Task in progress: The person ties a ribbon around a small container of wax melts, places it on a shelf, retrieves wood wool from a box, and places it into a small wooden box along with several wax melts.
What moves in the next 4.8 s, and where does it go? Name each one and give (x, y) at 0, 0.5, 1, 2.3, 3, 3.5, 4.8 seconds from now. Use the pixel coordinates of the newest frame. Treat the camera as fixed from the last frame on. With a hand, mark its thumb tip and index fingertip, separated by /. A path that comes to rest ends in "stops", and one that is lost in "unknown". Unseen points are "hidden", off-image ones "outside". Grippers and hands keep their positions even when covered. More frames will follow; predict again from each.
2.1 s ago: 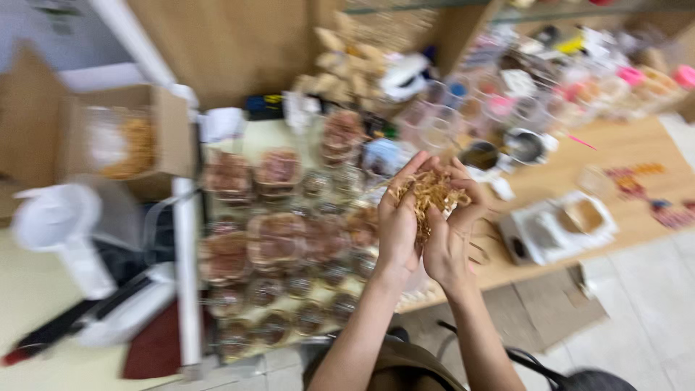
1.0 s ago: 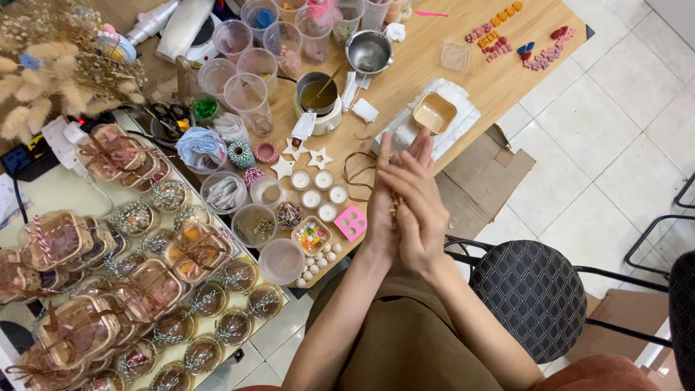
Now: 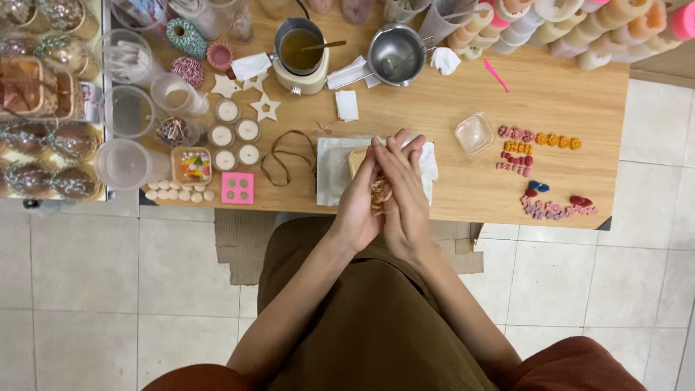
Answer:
bunch of wood wool: (380, 194) hidden hidden hidden hidden (390, 173) (391, 170)
left hand: (367, 153)/(404, 140) (386, 153)/(420, 139) (398, 151)/(442, 158) (383, 166)/(406, 159) (389, 176)/(406, 166) (381, 138)/(390, 124) (383, 170)/(381, 160)
right hand: (389, 182)/(380, 145) (387, 198)/(378, 161) (357, 183)/(347, 154) (393, 151)/(380, 126) (382, 173)/(386, 128) (400, 179)/(402, 166) (404, 170)/(402, 159)

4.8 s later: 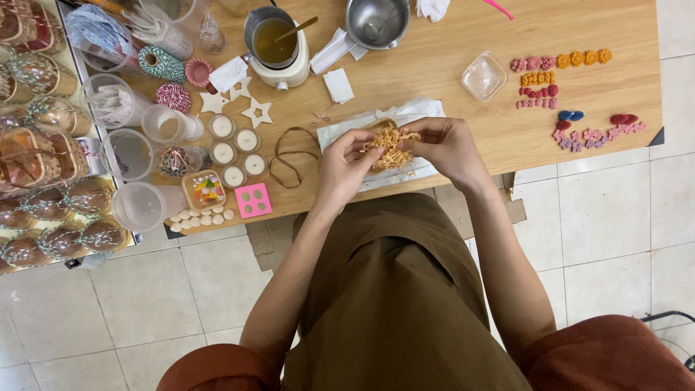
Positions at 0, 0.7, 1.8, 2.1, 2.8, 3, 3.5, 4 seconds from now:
bunch of wood wool: (390, 147) (372, 148) (378, 147) (380, 151) (372, 145) (372, 147) (382, 155) (513, 157)
small square wooden box: (387, 143) (387, 143) (387, 143) (387, 143) (387, 143) (387, 143) (400, 144) (673, 152)
left hand: (381, 149)/(378, 139) (367, 171)/(358, 165) (378, 187)/(372, 157) (373, 188)/(370, 164) (376, 190)/(374, 165) (378, 190)/(368, 166) (384, 185)/(370, 123) (486, 186)/(504, 126)
right hand: (404, 145)/(399, 133) (382, 144)/(381, 130) (388, 146)/(379, 128) (392, 156)/(383, 143) (387, 157)/(385, 148) (385, 152)/(383, 142) (397, 178)/(392, 124) (509, 184)/(532, 128)

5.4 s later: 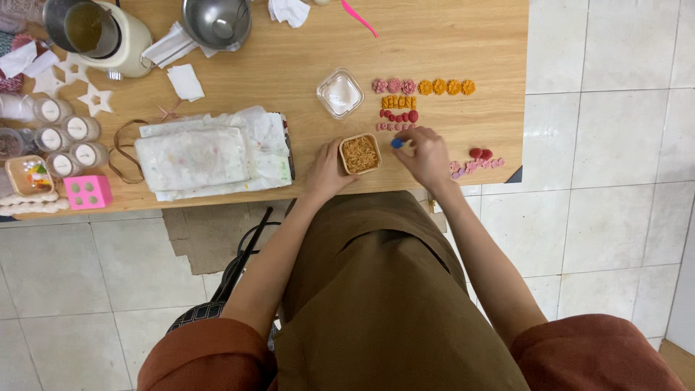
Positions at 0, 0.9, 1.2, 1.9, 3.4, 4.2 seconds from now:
blue wax melt: (396, 142) (353, 150) stops
red wax melt: (418, 147) (418, 147) (418, 147) (426, 147) (369, 141) (369, 141)
left hand: (356, 179)/(339, 140) (352, 165)/(338, 135) (353, 166)/(337, 136) (354, 167)/(341, 129) (352, 158)/(347, 145) (350, 163)/(338, 142)
right hand: (396, 148)/(400, 141) (355, 153)/(353, 144) (363, 153)/(367, 139) (421, 152)/(434, 151) (390, 145)/(393, 133) (484, 150)/(483, 145)

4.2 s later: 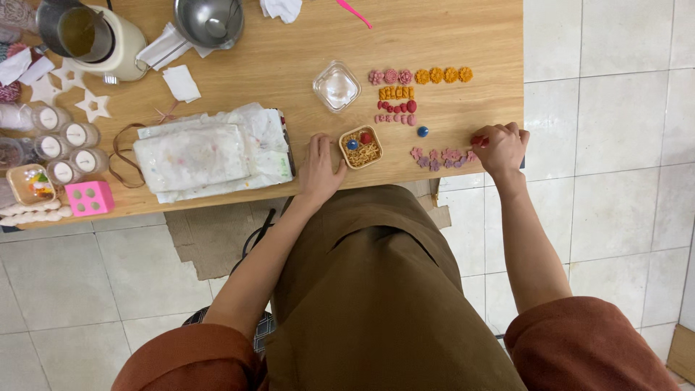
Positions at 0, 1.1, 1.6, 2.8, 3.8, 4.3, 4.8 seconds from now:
blue wax melt: (422, 131) (422, 131) (422, 131) (369, 152) (370, 153) (370, 153) hidden
red wax melt: (478, 140) (356, 158) stops
red wax melt: (482, 145) (482, 145) (482, 145) (482, 145) (481, 140) (452, 118) (360, 149)
left hand: (343, 162)/(330, 142) (346, 165)/(339, 158) (349, 168)/(336, 156) (351, 166)/(333, 150) (346, 169)/(325, 153) (346, 170)/(325, 153) (350, 168)/(341, 149)
right hand: (479, 143)/(477, 138) (356, 164)/(359, 154) (425, 136)/(431, 121) (370, 159)/(369, 146) (473, 146)/(477, 138) (452, 121)/(456, 113) (364, 153)/(359, 144)

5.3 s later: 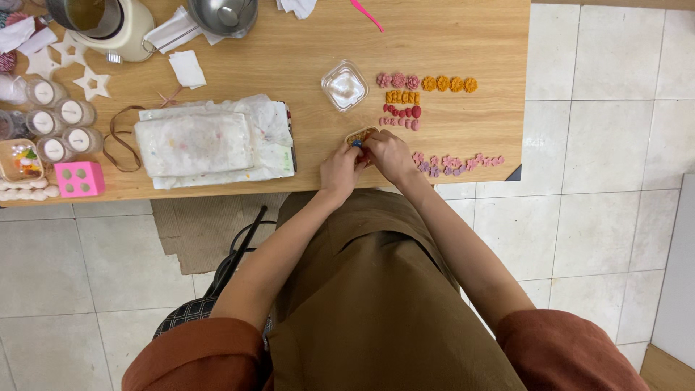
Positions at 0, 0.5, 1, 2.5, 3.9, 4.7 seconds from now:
bunch of wood wool: (366, 152) (368, 153) (370, 154) (168, 151) stops
small square wooden box: (361, 146) (364, 148) (370, 152) (172, 151) stops
blue wax melt: (356, 142) (359, 146) (362, 149) (155, 142) (163, 141) (163, 141)
blue wax melt: hidden hidden (381, 157) (180, 163) stops
red wax melt: (372, 140) (374, 141) (375, 142) (172, 139) stops
red wax melt: (362, 159) (362, 159) (367, 162) (168, 161) stops
red wax melt: (368, 147) (367, 147) (371, 153) (160, 151) (165, 153) (165, 153)
left hand: (365, 163)/(358, 158) (364, 165)/(355, 152) (358, 162)/(353, 148) (152, 161)/(150, 138) outside outside
right hand: (368, 152)/(367, 148) (376, 152)/(372, 136) (390, 151)/(390, 147) (185, 159)/(199, 150) (210, 128)/(222, 112) (213, 112)/(220, 103)

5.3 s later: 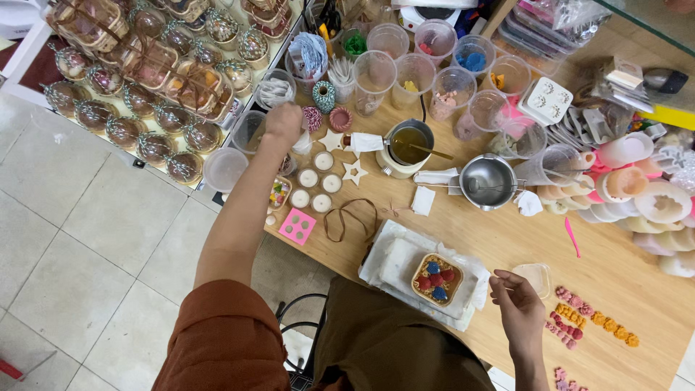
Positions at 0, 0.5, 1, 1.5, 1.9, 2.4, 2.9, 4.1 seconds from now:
left hand: (293, 125)/(294, 121) (289, 133)/(291, 128) (303, 143)/(307, 131) (297, 135)/(302, 129) (292, 130)/(291, 118) (289, 122)/(287, 115) (293, 123)/(292, 120) (291, 133)/(294, 131)

